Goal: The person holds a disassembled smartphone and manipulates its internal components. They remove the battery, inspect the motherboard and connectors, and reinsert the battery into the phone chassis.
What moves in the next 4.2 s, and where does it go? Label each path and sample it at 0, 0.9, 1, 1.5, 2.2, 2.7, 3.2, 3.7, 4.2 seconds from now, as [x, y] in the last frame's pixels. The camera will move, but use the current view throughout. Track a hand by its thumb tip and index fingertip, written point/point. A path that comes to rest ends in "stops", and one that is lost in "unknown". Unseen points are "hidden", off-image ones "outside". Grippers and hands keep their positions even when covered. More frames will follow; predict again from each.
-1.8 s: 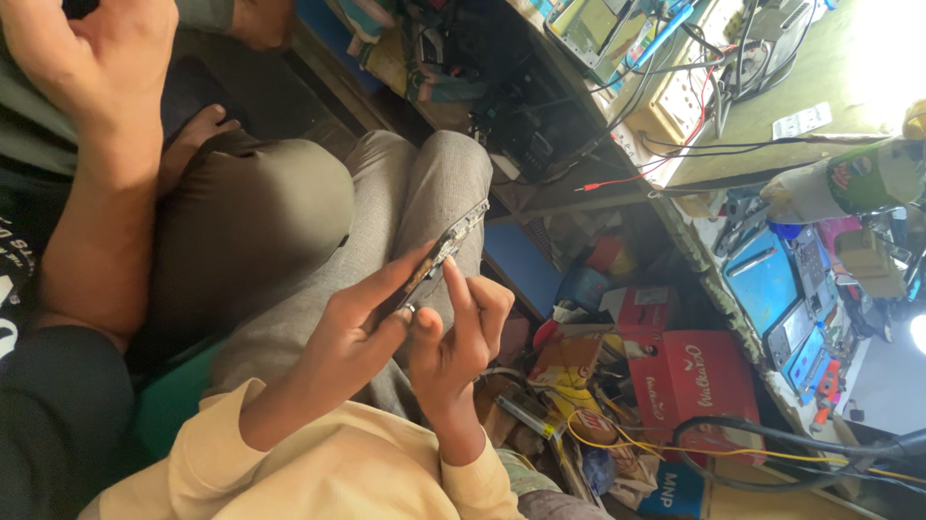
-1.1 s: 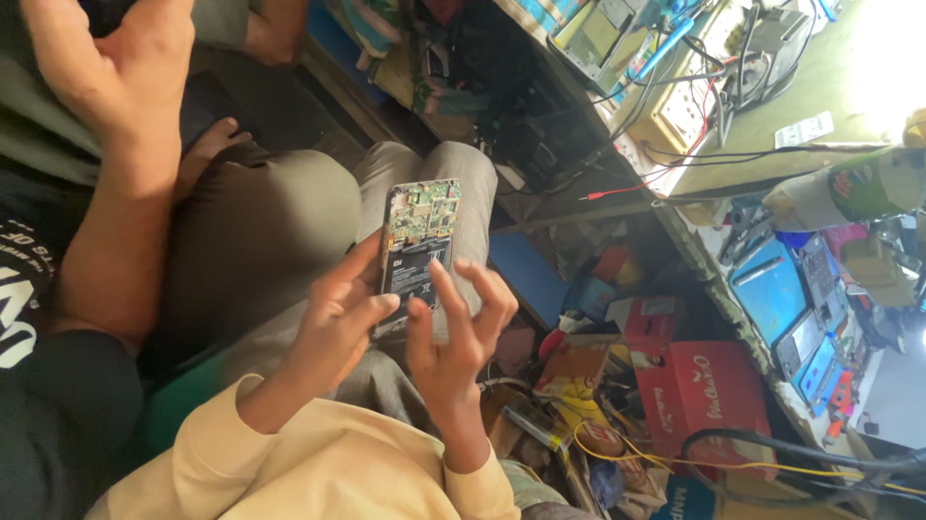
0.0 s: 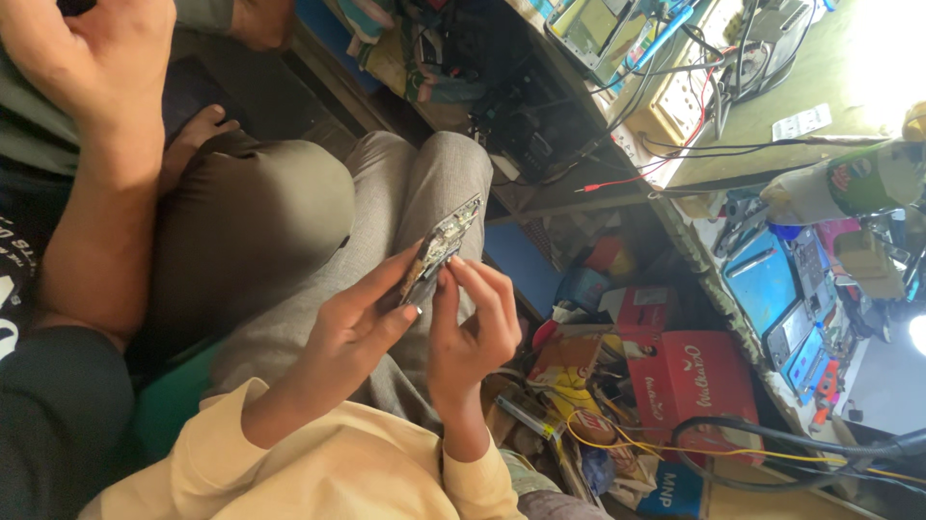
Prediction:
disassembled smartphone: [438, 251] [462, 278] [463, 282] [464, 284] [465, 291] [442, 275] [420, 276] [406, 273] [380, 239]
left hand: [412, 312]/[421, 250] [417, 333]/[448, 272] [417, 337]/[452, 277] [413, 337]/[446, 280] [410, 337]/[441, 286] [404, 327]/[418, 266] [351, 273]/[398, 243] [343, 252]/[429, 235] [357, 226]/[330, 136]
right hand: [446, 273]/[458, 259] [465, 282]/[486, 273] [467, 287]/[490, 275] [465, 292]/[493, 280] [463, 290]/[484, 259] [452, 289]/[468, 264] [392, 314]/[434, 259] [377, 368]/[409, 293] [407, 367]/[407, 297]

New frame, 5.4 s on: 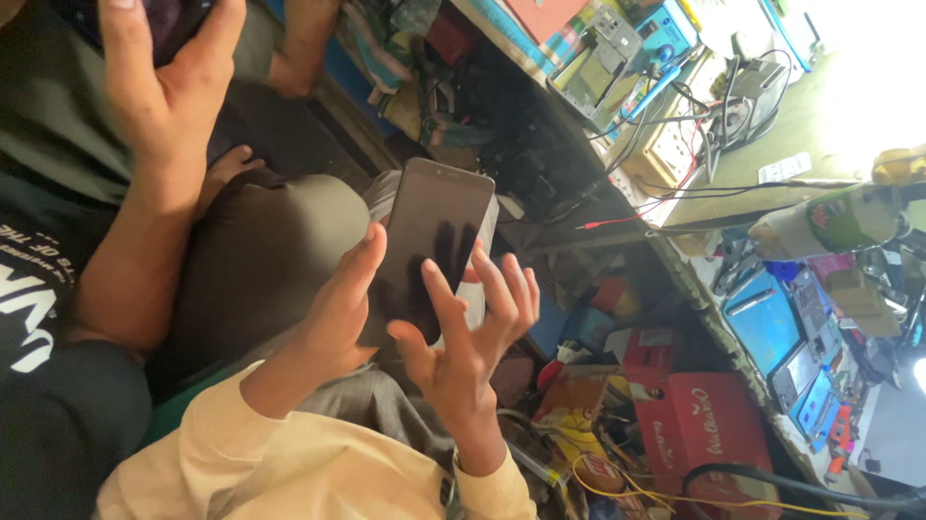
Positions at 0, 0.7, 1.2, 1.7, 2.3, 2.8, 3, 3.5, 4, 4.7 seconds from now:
disassembled smartphone: [430, 248] [433, 247] [436, 248] [426, 248] [463, 275] [401, 273] [407, 274] [393, 262] [414, 235] [479, 271]
small green circuit board: hidden hidden hidden outside outside outside outside [499, 44] [504, 158] [506, 320]
left hand: [393, 284]/[424, 225] [370, 221]/[441, 220] [374, 222]/[431, 229] [399, 231]/[452, 209] [438, 282]/[414, 202] [409, 282]/[430, 256] [409, 281]/[433, 261] [393, 260]/[416, 248] [401, 238]/[437, 210] [464, 319]/[496, 251]
right hand: [390, 332]/[433, 267] [394, 323]/[449, 260] [389, 365]/[414, 287] [416, 340]/[464, 271] [461, 319]/[461, 290] [500, 191]/[504, 193] [499, 6]/outside outside [516, 185]/[517, 163] [547, 329]/[527, 321]

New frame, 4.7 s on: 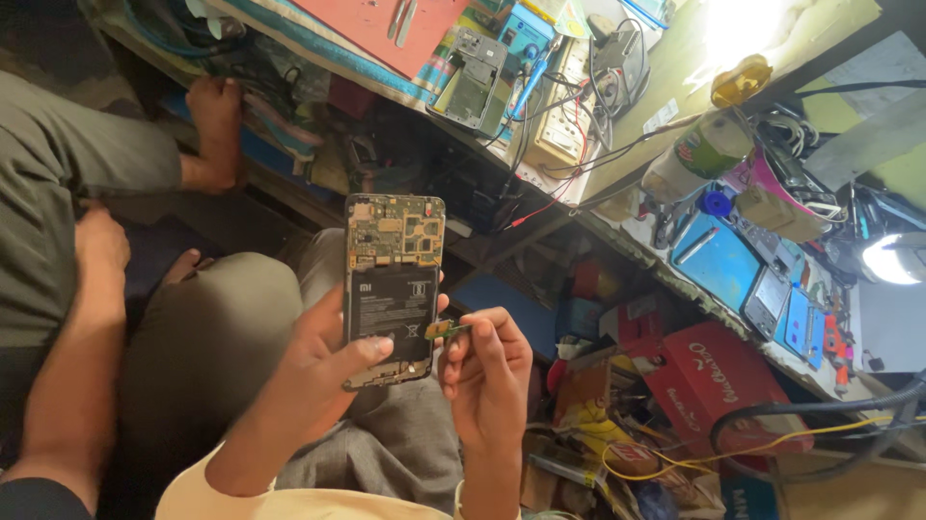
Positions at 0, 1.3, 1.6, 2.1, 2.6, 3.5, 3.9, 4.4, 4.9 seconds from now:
disassembled smartphone: [394, 290] [343, 270] [326, 272] [326, 272] [334, 269] [354, 281] stops
small green circuit board: [444, 329] hidden [419, 371] [408, 355] [408, 353] [411, 372] stops
left hand: [388, 340]/[408, 267] [353, 316]/[371, 238] [356, 357]/[352, 239] [364, 376]/[355, 242] [369, 375]/[358, 244] [362, 372]/[377, 249] stops
right hand: [489, 326]/[469, 325] [389, 466]/[407, 461] [420, 370]/[425, 378] [423, 358]/[426, 355] [417, 356]/[418, 352] [430, 363]/[431, 372] stops

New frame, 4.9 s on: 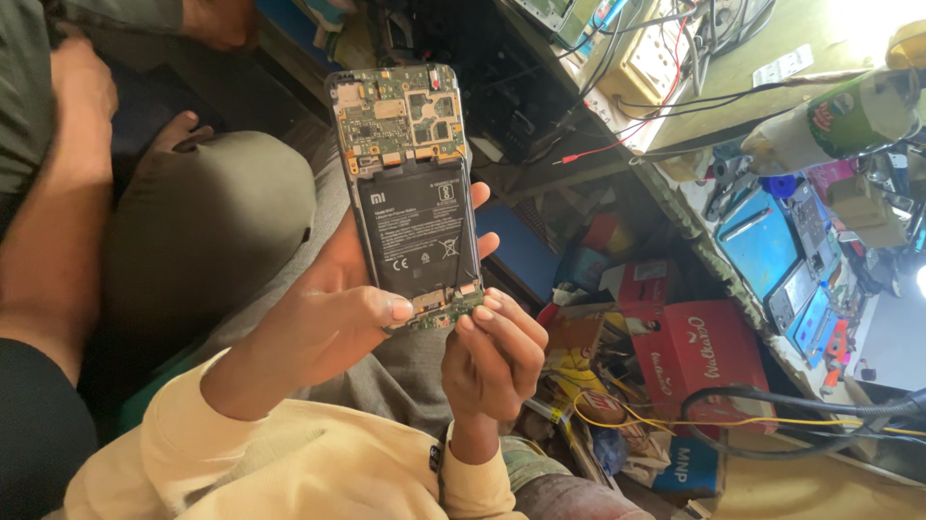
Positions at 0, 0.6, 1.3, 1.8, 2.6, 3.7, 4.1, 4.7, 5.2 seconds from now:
disassembled smartphone: [407, 195] [408, 195] [397, 191] [402, 193] [393, 193] [434, 155] [434, 153] [426, 151] [436, 155]
small green circuit board: [446, 311] [445, 310] [442, 298] [439, 308] [461, 297] [447, 276] [435, 276] [426, 273] [425, 271]
left hand: [404, 311]/[437, 165] [406, 310]/[436, 168] [424, 317]/[426, 166] [412, 303]/[424, 163] [415, 324]/[419, 164] [423, 292]/[389, 185] [415, 288]/[382, 171] [404, 284]/[376, 168] [400, 283]/[372, 174]
right hand: [459, 304]/[466, 320] [454, 303]/[457, 316] [439, 323]/[452, 306] [473, 305]/[490, 290] [465, 306]/[490, 287] [468, 275]/[470, 247] [456, 276]/[459, 247] [443, 271]/[450, 249] [450, 262]/[443, 249]

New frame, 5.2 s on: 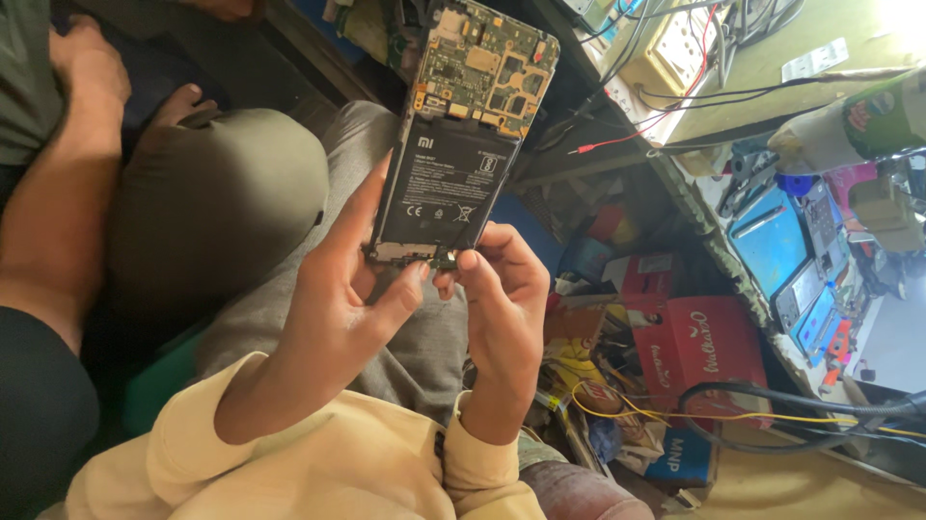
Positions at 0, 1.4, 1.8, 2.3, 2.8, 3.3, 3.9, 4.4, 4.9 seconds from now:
disassembled smartphone: [460, 142] [414, 131] [430, 141] [435, 141] [420, 124] [418, 115] [424, 120] [432, 124] [431, 128]
small green circuit board: [444, 261] [428, 246] [433, 254] [435, 254] [428, 243] [423, 240] [424, 249] stops
left hand: [419, 273]/[394, 160] [403, 252]/[382, 144] [408, 265]/[385, 156] [406, 263]/[389, 158] [402, 252]/[379, 143] [398, 249]/[373, 135] [396, 255]/[376, 142] [397, 263]/[376, 147] [395, 257]/[373, 150]
right hand: [470, 253]/[462, 239] [430, 272]/[449, 243] [453, 189]/[486, 132] [414, 198]/[470, 115] [406, 269]/[452, 160] [411, 321]/[441, 224] [426, 282]/[444, 242] [445, 249]/[443, 229] [436, 239]/[436, 230]

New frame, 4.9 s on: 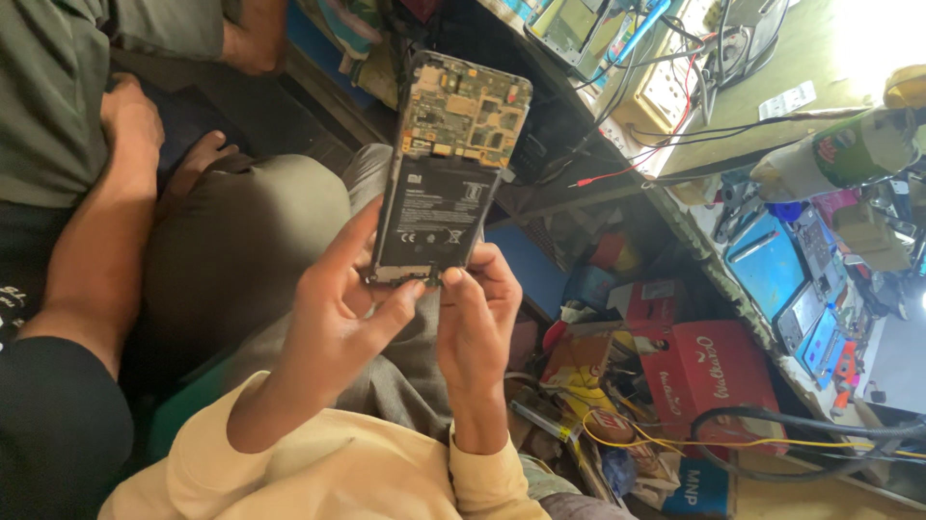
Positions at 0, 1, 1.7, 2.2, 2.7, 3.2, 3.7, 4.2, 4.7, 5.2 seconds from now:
disassembled smartphone: [447, 170] [441, 175] [426, 171] [430, 170] [427, 171] [440, 194] [445, 212] [444, 215] [423, 252] [420, 252]
left hand: [416, 287]/[395, 192] [413, 287]/[398, 200] [405, 277]/[389, 188] [409, 280]/[391, 191] [407, 281]/[389, 193] [392, 276]/[384, 219] [388, 275]/[395, 223] [391, 289]/[391, 239] [403, 289]/[410, 282] [401, 288]/[407, 279]
right hand: [452, 270]/[452, 262] [454, 264]/[452, 252] [450, 259]/[448, 234] [444, 268]/[449, 235] [467, 258]/[467, 226] [458, 197]/[475, 186] [470, 210]/[491, 203] [462, 230]/[481, 230] [439, 256]/[458, 255] [435, 252]/[440, 238]

